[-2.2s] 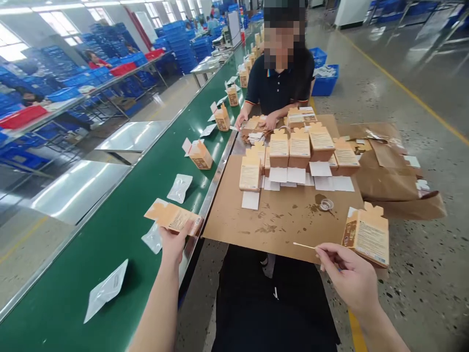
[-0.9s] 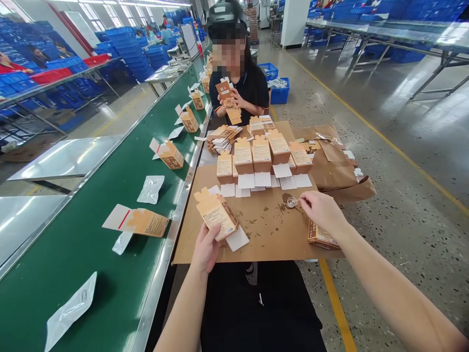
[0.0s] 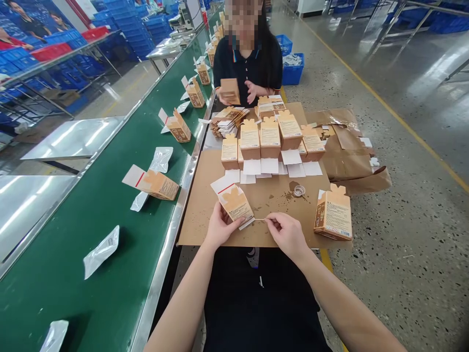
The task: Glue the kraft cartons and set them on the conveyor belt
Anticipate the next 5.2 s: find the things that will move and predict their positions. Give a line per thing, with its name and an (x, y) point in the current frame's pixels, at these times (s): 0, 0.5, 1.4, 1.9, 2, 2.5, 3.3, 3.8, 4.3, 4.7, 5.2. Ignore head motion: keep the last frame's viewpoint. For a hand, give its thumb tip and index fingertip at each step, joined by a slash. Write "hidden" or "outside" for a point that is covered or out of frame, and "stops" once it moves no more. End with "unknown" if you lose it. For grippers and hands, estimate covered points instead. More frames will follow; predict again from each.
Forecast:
cotton swab: (260, 220) (274, 227) (297, 226) (306, 218) (312, 212) (302, 188) (262, 228) (280, 230) (284, 231) (280, 224) (290, 226)
kraft carton: (236, 204) (242, 211) (125, 218) stops
kraft carton: hidden (232, 141) (232, 141) (232, 139) (232, 141) (229, 201) (237, 204) (243, 219) (154, 221) (133, 226) (135, 207)
left hand: (246, 218)/(232, 201) (244, 224)/(230, 207) (157, 253)/(134, 260) (232, 141)/(228, 146) (228, 144)/(226, 149) (227, 211)/(224, 201) (243, 219)/(231, 204) (249, 235)/(237, 217) (182, 224)/(158, 224) (159, 233)/(126, 237) (204, 154)/(201, 154)
right hand: (267, 219)/(264, 226) (283, 226)/(279, 235) (304, 226)/(304, 231) (323, 222)/(316, 228) (329, 216)/(322, 221) (305, 187)/(304, 195) (266, 227)/(264, 234) (288, 228)/(286, 237) (293, 229)/(291, 237) (290, 225)/(289, 230) (302, 225)/(298, 232)

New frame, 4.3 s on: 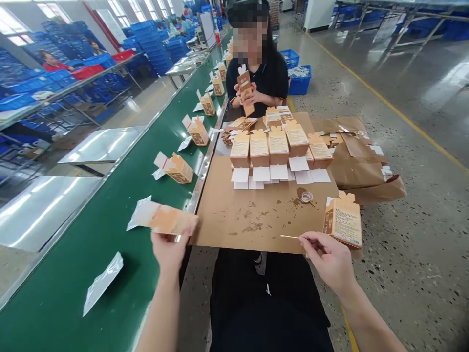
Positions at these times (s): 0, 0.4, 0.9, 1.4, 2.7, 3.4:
cotton swab: (292, 237) (288, 230) (297, 232) (315, 199) (272, 225) (293, 230)
kraft carton: (170, 220) (150, 224) (191, 128) stops
kraft carton: (240, 149) (240, 149) (240, 149) hidden (246, 201) (254, 212)
left hand: (192, 226)/(170, 224) (171, 234)/(141, 236) (215, 160)/(213, 161) unknown
right hand: (300, 235)/(299, 243) (297, 230)/(297, 236) (310, 231)/(306, 239) (324, 200)/(319, 207) (274, 227)/(271, 232) (302, 231)/(298, 239)

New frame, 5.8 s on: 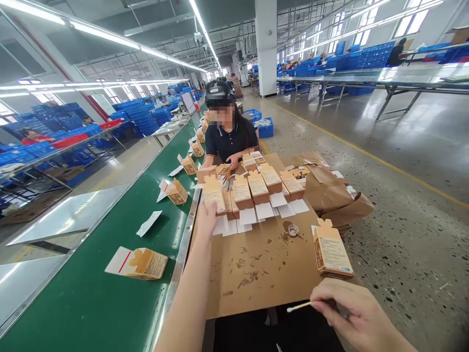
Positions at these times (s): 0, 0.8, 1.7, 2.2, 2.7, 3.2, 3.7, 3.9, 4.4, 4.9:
cotton swab: (300, 306) (298, 227) (283, 279) (289, 289) (276, 287) (297, 289) (302, 251) (298, 227) (294, 234) (266, 274)
kraft carton: (230, 200) (236, 254) (247, 256) (222, 261) (126, 288) (150, 258) stops
kraft carton: hidden hidden hidden hidden (201, 190) (201, 190) (204, 215) (193, 243) (232, 252) (235, 253)
right hand: (314, 296)/(317, 312) (303, 227)/(302, 235) (291, 275)/(290, 287) (299, 285)/(298, 298) (285, 284)/(286, 294) (307, 286)/(309, 297) (314, 250)/(310, 258) (305, 225)/(303, 233) (300, 233)/(297, 239) (270, 272)/(268, 281)

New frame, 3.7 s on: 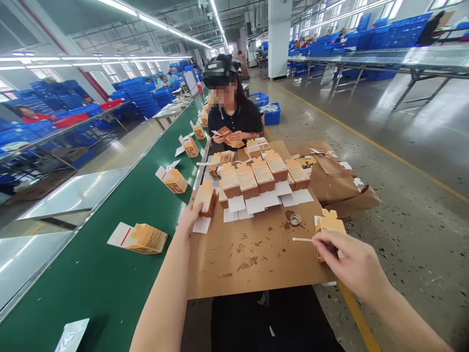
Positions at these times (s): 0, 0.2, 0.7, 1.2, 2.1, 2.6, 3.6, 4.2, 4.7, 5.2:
cotton swab: (303, 240) (301, 216) (296, 222) (265, 259) (288, 265) (271, 260) (320, 259) (299, 217) (265, 257) (274, 257)
kraft carton: (205, 199) (193, 226) (233, 236) (236, 237) (205, 250) (136, 260) (154, 228) stops
kraft carton: hidden hidden hidden hidden hidden hidden hidden (221, 248) (233, 235) (239, 246)
left hand: (205, 201)/(203, 205) (197, 232)/(195, 227) (243, 246)/(232, 239) (246, 250)/(232, 240) (218, 258)/(193, 258) (158, 259)/(130, 266) unknown
right hand: (316, 239)/(312, 246) (308, 215)/(305, 222) (302, 222)/(298, 228) (269, 257)/(267, 265) (297, 261)/(296, 271) (281, 257)/(281, 266) (337, 260)/(331, 265) (303, 213)/(304, 222) (270, 254)/(268, 260) (284, 254)/(281, 262)

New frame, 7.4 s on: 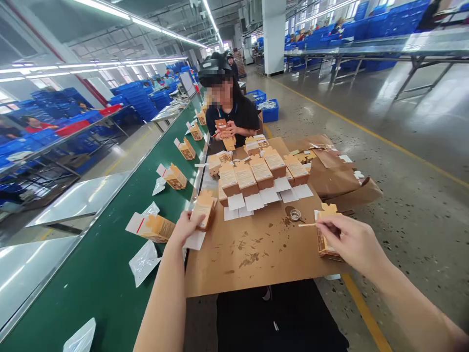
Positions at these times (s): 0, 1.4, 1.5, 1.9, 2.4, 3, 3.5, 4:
cotton swab: (308, 225) (258, 249) (265, 248) (271, 256) (281, 256) (296, 253) (311, 253) (300, 212)
kraft carton: (204, 210) (228, 241) (230, 244) (230, 248) (133, 275) (168, 197) stops
kraft carton: hidden (209, 194) (209, 194) (209, 194) (209, 194) (209, 194) (210, 195) (225, 232)
left hand: (205, 213)/(195, 212) (239, 250)/(222, 237) (242, 255)/(224, 240) (241, 257)/(223, 243) (155, 269)/(120, 278) (155, 267)/(127, 277) (214, 200)/(204, 196) (230, 238)/(223, 226)
right hand: (317, 223)/(315, 229) (265, 246)/(262, 254) (273, 246)/(270, 254) (282, 253)/(280, 263) (289, 252)/(291, 261) (306, 250)/(306, 258) (325, 253)/(323, 259) (304, 209)/(305, 217)

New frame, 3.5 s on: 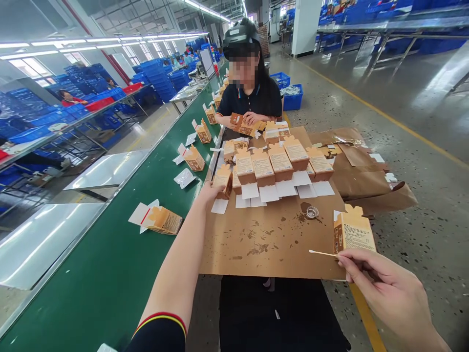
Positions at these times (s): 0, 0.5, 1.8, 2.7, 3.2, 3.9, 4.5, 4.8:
cotton swab: (324, 253) (314, 209) (296, 246) (291, 257) (321, 232) (315, 209) (267, 242) (285, 245)
kraft carton: (222, 181) (236, 220) (263, 225) (186, 192) stops
kraft carton: hidden hidden hidden (218, 178) (220, 188) (235, 224) (240, 227) (247, 234)
left hand: (225, 187)/(215, 182) (239, 226)/(233, 214) (263, 241)/(248, 224) (169, 228)/(131, 232) (217, 187)/(210, 190) (243, 232)/(233, 224) (249, 239)/(235, 224) (253, 247)/(239, 232)
right hand: (341, 257)/(337, 262) (319, 207)/(319, 215) (304, 245)/(300, 252) (305, 256)/(303, 265) (337, 232)/(332, 239) (316, 210)/(313, 217) (274, 240)/(271, 247) (295, 245)/(291, 254)

